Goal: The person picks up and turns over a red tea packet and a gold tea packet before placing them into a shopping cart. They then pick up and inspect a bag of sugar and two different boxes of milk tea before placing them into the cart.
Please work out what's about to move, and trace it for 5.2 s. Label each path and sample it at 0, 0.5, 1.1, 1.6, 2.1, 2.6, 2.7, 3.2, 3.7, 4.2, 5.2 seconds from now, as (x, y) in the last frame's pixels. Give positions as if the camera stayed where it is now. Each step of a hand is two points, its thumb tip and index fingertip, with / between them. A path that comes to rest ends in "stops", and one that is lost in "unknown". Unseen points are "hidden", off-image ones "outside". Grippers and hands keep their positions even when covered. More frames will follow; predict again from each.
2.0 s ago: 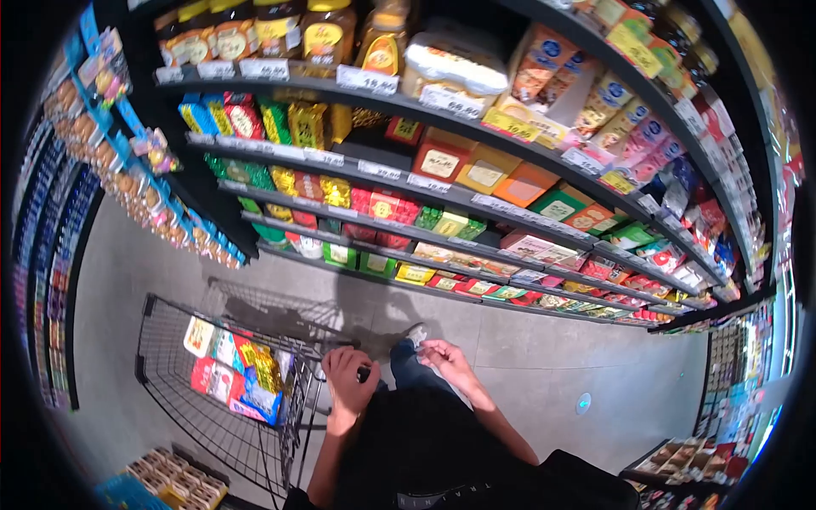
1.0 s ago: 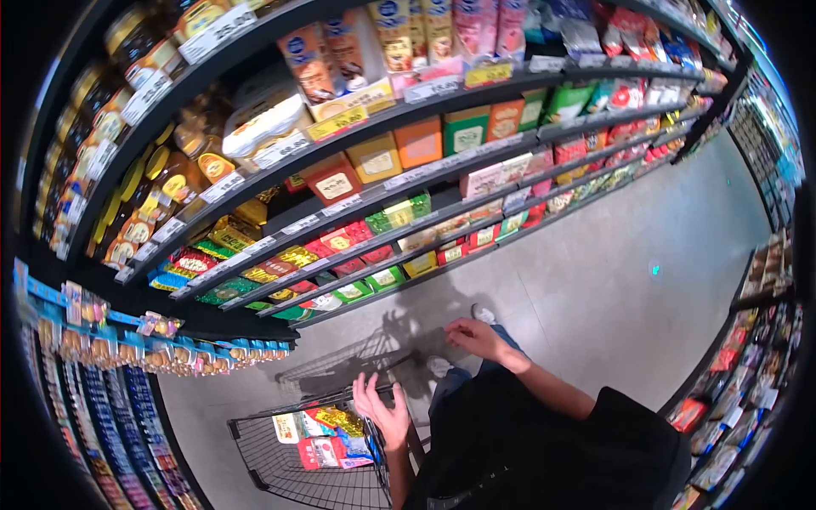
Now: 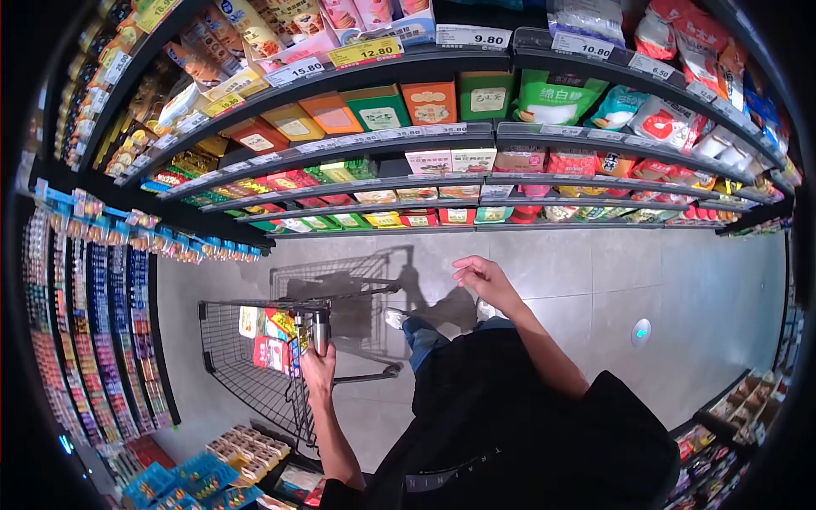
black wire shopping cart: (265, 357) (292, 358) (292, 351) (299, 350) (296, 365) (268, 388) (266, 385) (261, 371) (256, 363) (262, 359) (264, 361)
left hand: (330, 342)/(322, 350) (382, 324)/(374, 333) (399, 315)/(391, 323) (397, 311)/(389, 321) (398, 317)/(386, 316) (395, 318)/(380, 308) (396, 319)/(382, 307) (384, 321)/(382, 316) (386, 321)/(384, 319) (387, 319)/(385, 313) (378, 316)/(381, 323)
right hand: (463, 274)/(455, 266) (487, 268)/(478, 260) (466, 264)/(458, 254) (483, 259)/(475, 251) (476, 262)/(470, 253) (414, 270)/(410, 266) (404, 269)/(400, 265) (405, 275)/(398, 268) (409, 275)/(403, 269) (425, 270)/(419, 264) (435, 271)/(426, 264)

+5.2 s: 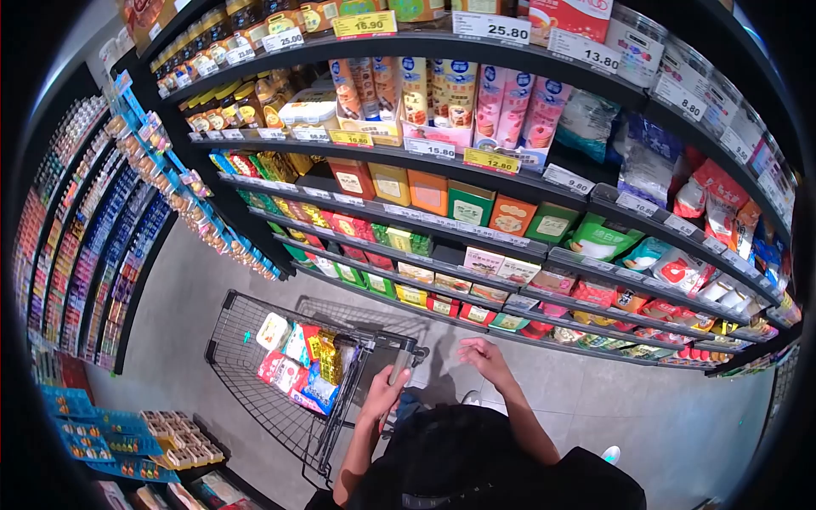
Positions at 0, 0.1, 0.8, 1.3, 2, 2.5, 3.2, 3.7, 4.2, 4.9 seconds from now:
black wire shopping cart: (291, 372) (288, 370) (222, 342) (186, 313) (173, 292) (172, 290) (169, 295) (167, 289) (169, 291) (183, 298)
left hand: (409, 372)/(406, 380) (408, 370)/(406, 377) (336, 351)/(334, 347) (277, 338)/(278, 333) (247, 324)/(251, 325) (244, 324)/(250, 324) (248, 326)/(254, 323) (246, 319)/(253, 313) (248, 319)/(255, 318) (249, 320)/(251, 322)
right hand: (467, 350)/(460, 342) (468, 351)/(461, 343) (318, 336)/(312, 318) (260, 321)/(260, 314) (235, 311)/(236, 303) (233, 306)/(234, 297) (237, 309)/(235, 298) (233, 303)/(235, 295) (233, 303)/(235, 295) (239, 308)/(240, 301)

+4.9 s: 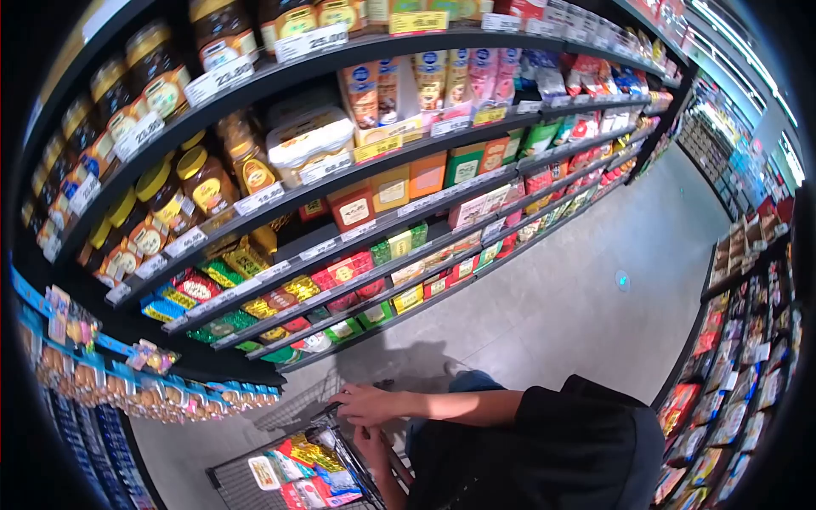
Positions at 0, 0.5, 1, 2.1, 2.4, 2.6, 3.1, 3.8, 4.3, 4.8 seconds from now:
black wire shopping cart: (300, 478) (334, 457) (398, 417) (496, 347) (518, 329) (537, 326) stops
teal and white sugar bag: (527, 79) (527, 79) (527, 79) (488, 75) (487, 75) (503, 81) (561, 85) (580, 149) (570, 149) (576, 141)
left hand: (372, 420)/(373, 421) (405, 406)/(407, 420) (453, 371)/(451, 387) (541, 283)/(536, 308) (556, 270)/(542, 287) (557, 222)/(543, 232) (570, 96)/(559, 94) (598, 157)/(571, 147) (590, 163)/(574, 144) (579, 168)/(574, 141)
right hand: (353, 422)/(344, 416) (416, 316)/(408, 305) (559, 145)/(567, 135) (504, 74)/(504, 58) (504, 73)/(501, 61) (519, 65)/(516, 57) (575, 76)/(568, 73) (581, 121)/(573, 125) (582, 117)/(573, 106) (593, 121)/(594, 124)

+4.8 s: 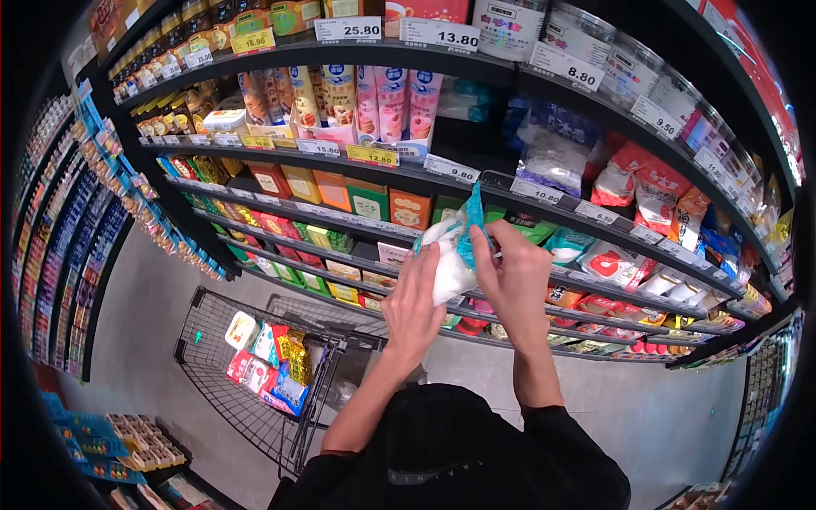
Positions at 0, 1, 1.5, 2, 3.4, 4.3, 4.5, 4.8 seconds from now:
teal and white sugar bag: (453, 252) (459, 290) (460, 282) (460, 283) (464, 263) (468, 279) (499, 249) (512, 240)
left hand: (437, 292)/(431, 247) (444, 335)/(447, 301) (453, 320)/(449, 288) (448, 320)/(445, 294) (436, 287)/(438, 276) (486, 264)/(474, 233) (429, 131)/(440, 126) (456, 216)/(493, 222)
right hand: (479, 236)/(487, 242) (504, 255)/(509, 251) (514, 263)/(523, 261) (537, 246)/(532, 264) (500, 246)/(492, 241) (501, 286)/(502, 261) (513, 261)/(512, 247) (525, 251)/(521, 229)

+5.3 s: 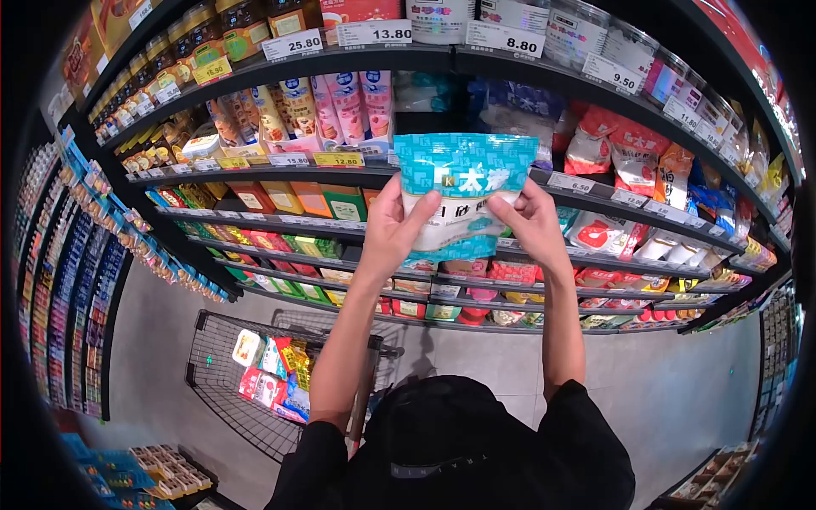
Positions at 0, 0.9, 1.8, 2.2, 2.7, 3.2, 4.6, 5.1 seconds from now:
black wire shopping cart: (265, 380) (265, 380) (265, 380) (265, 380) (265, 380) (276, 377) (298, 411) (304, 415)
teal and white sugar bag: (462, 196) (459, 110) (436, 110) (439, 110) stops
left hand: (435, 196)/(435, 172) (384, 272)/(376, 244) (408, 279)/(406, 257) (437, 191)/(436, 170) (330, 344)/(329, 337) (371, 394)/(358, 403) (420, 410)/(406, 415) (429, 411)/(417, 416)
right hand: (493, 201)/(490, 181) (488, 80)/(486, 77) (443, 108)/(468, 88) (467, 124)/(489, 88) (491, 210)/(498, 179) (433, 309)/(428, 285) (424, 407)/(400, 385) (432, 408)/(407, 384)

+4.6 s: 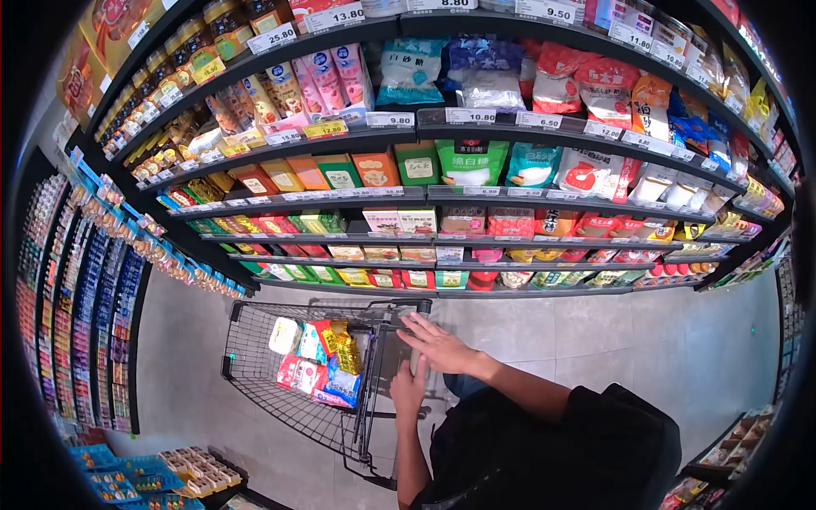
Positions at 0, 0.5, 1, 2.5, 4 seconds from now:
black wire shopping cart: (306, 370) (311, 371) (338, 361) (434, 366) (486, 346)
left hand: (423, 360)/(412, 369) (431, 360)/(423, 369) (438, 358)/(430, 369) (540, 335)/(529, 330) (558, 67)/(538, 56)
right hand: (427, 356)/(400, 333) (435, 357)/(407, 331) (452, 347)/(423, 329) (554, 330)/(534, 325) (655, 103)/(654, 93)

